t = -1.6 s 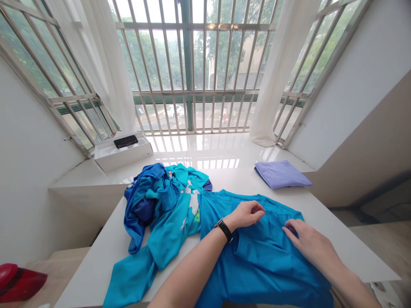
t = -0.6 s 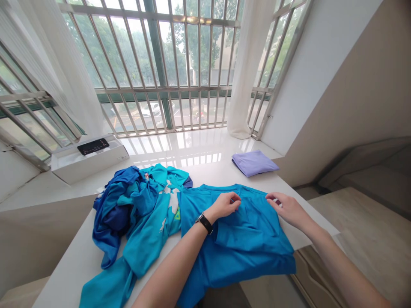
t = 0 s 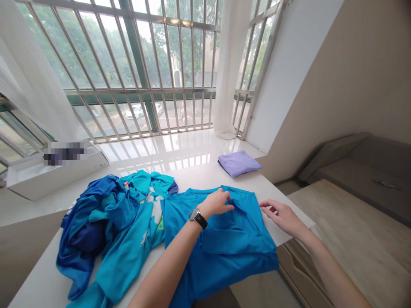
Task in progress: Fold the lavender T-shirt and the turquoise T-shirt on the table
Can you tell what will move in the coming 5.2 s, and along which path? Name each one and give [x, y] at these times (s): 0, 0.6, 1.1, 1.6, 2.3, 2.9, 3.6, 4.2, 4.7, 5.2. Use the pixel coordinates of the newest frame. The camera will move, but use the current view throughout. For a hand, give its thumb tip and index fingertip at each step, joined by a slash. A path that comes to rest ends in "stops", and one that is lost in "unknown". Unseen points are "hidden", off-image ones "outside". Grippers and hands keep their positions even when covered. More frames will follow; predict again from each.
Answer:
left hand: [233, 209]/[230, 202] [235, 203]/[232, 199] [226, 202]/[226, 204] [220, 205]/[218, 207] [219, 212]/[217, 211] [216, 209]/[215, 211] [231, 249]/[229, 233] [224, 255]/[222, 249] [220, 212]/[215, 211] [210, 212]/[207, 213]
right hand: [261, 207]/[258, 208] [247, 247]/[241, 235] [256, 255]/[250, 254] [260, 261]/[255, 261] [247, 197]/[242, 196] [240, 207]/[236, 207] [239, 232]/[236, 238] [239, 240]/[238, 243] [239, 246]/[237, 248] [245, 256]/[237, 248]

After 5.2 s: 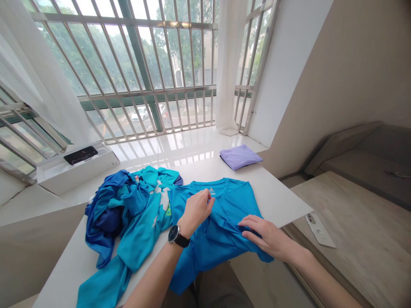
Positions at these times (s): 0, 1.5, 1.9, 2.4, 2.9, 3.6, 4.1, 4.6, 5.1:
turquoise T-shirt: [218, 224] [225, 223] [220, 224] [221, 223] [220, 222] [219, 221] [217, 206] stops
left hand: [212, 201]/[209, 202] [221, 198]/[219, 186] [188, 197]/[185, 191] [177, 192]/[175, 191] [172, 188]/[171, 185] [177, 189]/[178, 182] [173, 201]/[168, 191] [179, 244]/[170, 260] [178, 244]/[172, 252]
right hand: [243, 236]/[237, 231] [249, 187]/[249, 187] [239, 181]/[241, 183] [248, 185]/[251, 187] [241, 178]/[242, 177] [244, 181]/[246, 182] [249, 184]/[251, 185] [257, 211]/[272, 226] [257, 215]/[257, 215]

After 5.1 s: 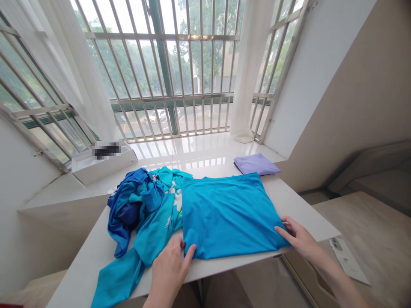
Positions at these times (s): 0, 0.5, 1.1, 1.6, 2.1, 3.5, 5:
turquoise T-shirt: [230, 214] [231, 214] [231, 214] [230, 214] [232, 216] [232, 217] [239, 232]
left hand: [191, 244]/[184, 252] [191, 237]/[189, 243] [189, 237]/[185, 233] [193, 245]/[190, 237] [186, 246]/[183, 241] [208, 269]/[207, 236] [187, 278]/[199, 267]
right hand: [275, 227]/[274, 227] [273, 214]/[276, 213] [282, 233]/[275, 218] [283, 230]/[275, 224] [287, 235]/[287, 228] [291, 257]/[284, 238] [314, 278]/[302, 265]

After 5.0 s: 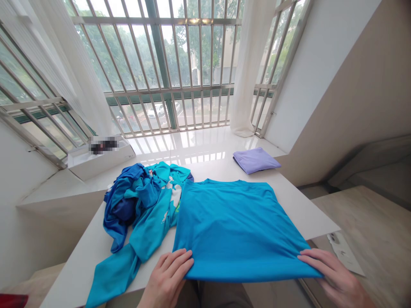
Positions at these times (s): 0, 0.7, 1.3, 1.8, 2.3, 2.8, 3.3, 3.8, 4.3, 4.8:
turquoise T-shirt: [236, 228] [231, 209] [232, 221] [231, 221] [236, 226] [240, 227] [223, 220] [205, 221] [207, 222] [208, 223]
left hand: [183, 273]/[195, 262] [182, 242]/[195, 238] [180, 259]/[186, 249] [252, 295]/[247, 263] [253, 186]/[252, 181] [256, 193]/[257, 187] [234, 176]/[235, 175] [214, 185]/[214, 182] [226, 184]/[225, 181] [229, 182]/[230, 179]
right hand: [311, 272]/[299, 259] [289, 232]/[282, 226] [305, 263]/[292, 263] [295, 261]/[284, 258] [293, 267]/[289, 256] [298, 250]/[301, 249] [251, 241]/[260, 232] [207, 243]/[206, 238] [230, 246]/[232, 249] [238, 249]/[244, 260]

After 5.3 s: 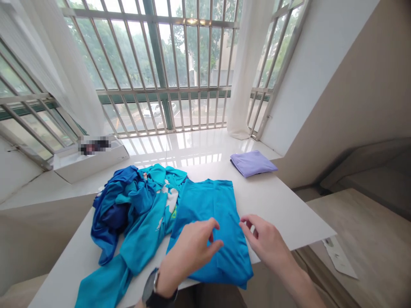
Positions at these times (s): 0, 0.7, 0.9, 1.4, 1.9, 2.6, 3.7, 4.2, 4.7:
turquoise T-shirt: [209, 228] [208, 226] [211, 216] [209, 206] stops
left hand: [221, 240]/[220, 229] [218, 260]/[224, 258] [218, 240]/[223, 238] [214, 241]/[218, 233] [224, 230]/[223, 228] [220, 236]/[222, 231] [218, 233]/[223, 224] [219, 241]/[228, 235] [218, 248]/[225, 249]
right hand: [242, 222]/[239, 225] [213, 182]/[215, 182] [215, 176]/[217, 175] [237, 197]/[236, 195] [233, 240]/[234, 225] [233, 240]/[232, 235] [237, 224]/[238, 223] [236, 239]/[236, 236] [244, 245]/[243, 241]

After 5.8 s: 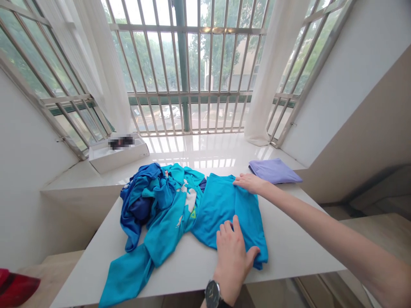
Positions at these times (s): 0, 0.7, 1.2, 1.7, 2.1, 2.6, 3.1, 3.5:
turquoise T-shirt: [230, 214] [230, 216] [243, 223] [250, 226] [247, 228] [243, 227] [254, 227] [262, 228]
left hand: [255, 248]/[235, 217] [253, 250]/[238, 216] [284, 282]/[293, 278] [243, 260]/[250, 250] [199, 239]/[196, 230] [199, 233]/[197, 221] [213, 241]/[223, 227] [253, 267]/[273, 265]
right hand: [245, 186]/[236, 188] [254, 185]/[252, 188] [277, 197]/[272, 200] unknown

